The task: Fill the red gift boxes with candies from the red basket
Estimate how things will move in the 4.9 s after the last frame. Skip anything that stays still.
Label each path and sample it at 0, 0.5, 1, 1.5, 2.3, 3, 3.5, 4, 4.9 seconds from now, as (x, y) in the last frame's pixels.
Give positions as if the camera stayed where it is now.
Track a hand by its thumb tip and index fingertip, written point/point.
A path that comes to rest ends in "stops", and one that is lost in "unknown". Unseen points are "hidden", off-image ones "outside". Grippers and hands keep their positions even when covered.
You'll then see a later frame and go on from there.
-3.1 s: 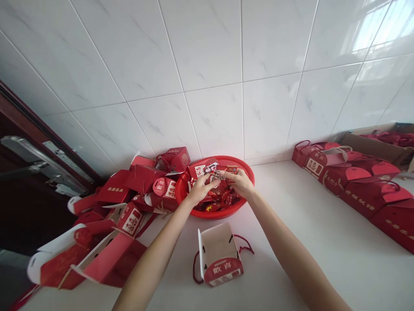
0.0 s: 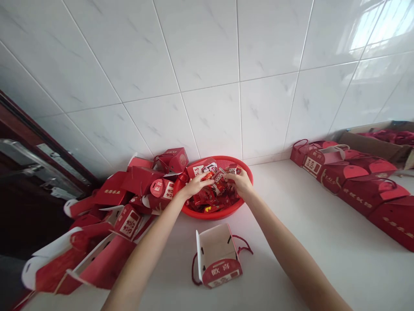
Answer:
handful of wrapped candies: (232, 174) (235, 173) (235, 172) (237, 173) (242, 170) (242, 170) (242, 170) (236, 172) (238, 172)
left hand: (214, 181)/(213, 172) (210, 175)/(213, 174) (207, 173)/(212, 174) (210, 175)/(217, 174) (222, 186)/(229, 176) (225, 183)/(224, 181) (226, 178)/(224, 175) (226, 170)/(224, 169) (216, 199)/(215, 196)
right hand: (223, 175)/(228, 170) (226, 172)/(229, 168) (229, 169)/(232, 167) (233, 165)/(236, 166) (240, 160)/(245, 165) (239, 160)/(243, 165) (244, 160)/(242, 163) (232, 163)/(236, 166) (233, 162)/(237, 163)

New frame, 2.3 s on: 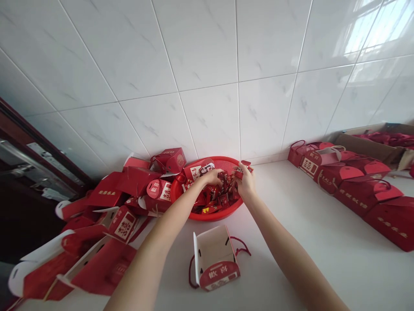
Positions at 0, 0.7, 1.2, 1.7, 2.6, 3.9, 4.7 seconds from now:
left hand: (220, 187)/(227, 177) (223, 184)/(222, 181) (224, 178)/(222, 175) (224, 170)/(223, 169) (214, 200)/(213, 197) (218, 179)/(220, 179) (211, 193)/(211, 194)
right hand: (238, 161)/(243, 166) (237, 161)/(241, 166) (242, 160)/(241, 163) (230, 164)/(234, 167) (232, 163)/(235, 164) (230, 166)/(233, 165) (228, 168)/(233, 166)

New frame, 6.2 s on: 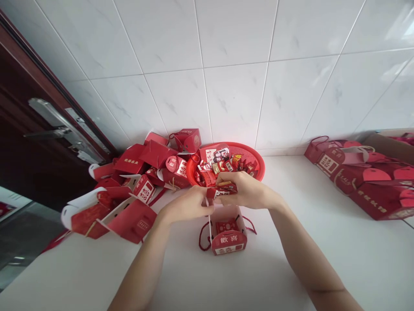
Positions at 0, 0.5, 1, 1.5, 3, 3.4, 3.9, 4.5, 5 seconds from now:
red gift box with cord handles: (227, 231) (227, 231) (227, 231) (220, 229) (220, 234) (218, 235) (219, 234) (220, 228) (221, 233)
left hand: (213, 207)/(210, 209) (211, 195)/(208, 196) (210, 197)/(209, 199) (209, 202)/(218, 206) (223, 220)/(232, 207) (224, 212)/(222, 213) (223, 212)/(220, 209) (219, 217)/(219, 212) (222, 217)/(222, 202)
right hand: (216, 200)/(221, 196) (220, 199)/(225, 193) (218, 191)/(220, 189) (229, 234)/(237, 234) (228, 229)/(226, 222) (227, 234)/(225, 239) (229, 229)/(231, 217) (236, 216)/(238, 224) (237, 212)/(234, 202)

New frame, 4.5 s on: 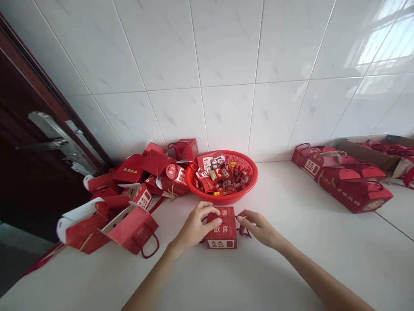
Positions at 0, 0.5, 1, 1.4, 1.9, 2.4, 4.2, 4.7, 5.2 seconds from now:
red gift box with cord handles: (221, 228) (223, 229) (238, 219) (256, 213) (261, 209) (267, 210) hidden (372, 215) (372, 215)
left hand: (219, 219)/(219, 215) (222, 218)/(221, 205) (230, 193)/(235, 181) (262, 193)/(261, 175) (260, 195)/(255, 175) (256, 199)/(255, 198) (217, 230)/(223, 220) (187, 218)/(193, 208) (121, 222)/(122, 225)
right hand: (236, 216)/(237, 225) (237, 207)/(233, 201) (235, 196)/(235, 195) (253, 186)/(250, 187) (265, 180)/(262, 184) (264, 181)/(262, 182) unknown

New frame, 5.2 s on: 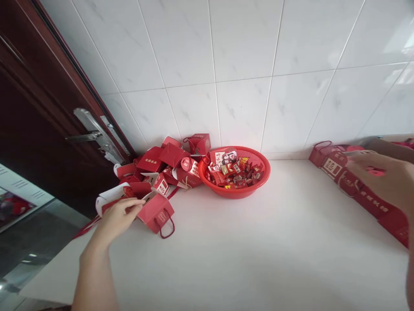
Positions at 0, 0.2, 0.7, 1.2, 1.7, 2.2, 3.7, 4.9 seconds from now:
red gift box with cord handles: (155, 212) (175, 214) (221, 220) (230, 219) stops
handful of wrapped candies: hidden hidden hidden hidden hidden hidden (248, 155) (241, 164)
left hand: (143, 203)/(144, 206) (161, 206)/(163, 203) (213, 212)/(213, 200) (220, 211)/(218, 196) (215, 169)/(216, 166) (222, 184)/(228, 179) (227, 184)/(239, 184) (233, 165)/(236, 158)
right hand: (351, 171)/(354, 164) (272, 184)/(265, 181) (232, 215)/(240, 223) (252, 228)/(243, 203) (242, 164)/(243, 168) (237, 167)/(237, 169) (247, 158)/(251, 158) (238, 167)/(239, 164)

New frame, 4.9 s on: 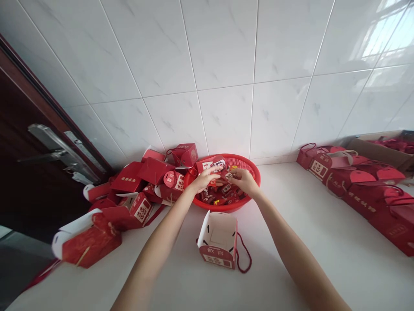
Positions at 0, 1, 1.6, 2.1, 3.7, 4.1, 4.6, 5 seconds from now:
handful of wrapped candies: (230, 175) (231, 173) (232, 172) (235, 173) (236, 178) (216, 209) (215, 243) (215, 243)
red and black snack packet: hidden hidden hidden hidden (203, 173) (184, 181) (187, 184) (204, 188)
left hand: (222, 176)/(225, 168) (222, 177)/(227, 172) (229, 170)/(232, 163) (231, 155)/(235, 156) (217, 181)/(212, 173) (200, 183)/(193, 181) (203, 187)/(196, 186) (213, 189)/(214, 190)
right hand: (227, 178)/(228, 175) (226, 176)/(230, 175) (225, 172)/(226, 172) (227, 171)/(230, 170) (224, 180)/(222, 184) (208, 220)/(221, 224) (212, 222)/(225, 221) (213, 199)/(213, 189)

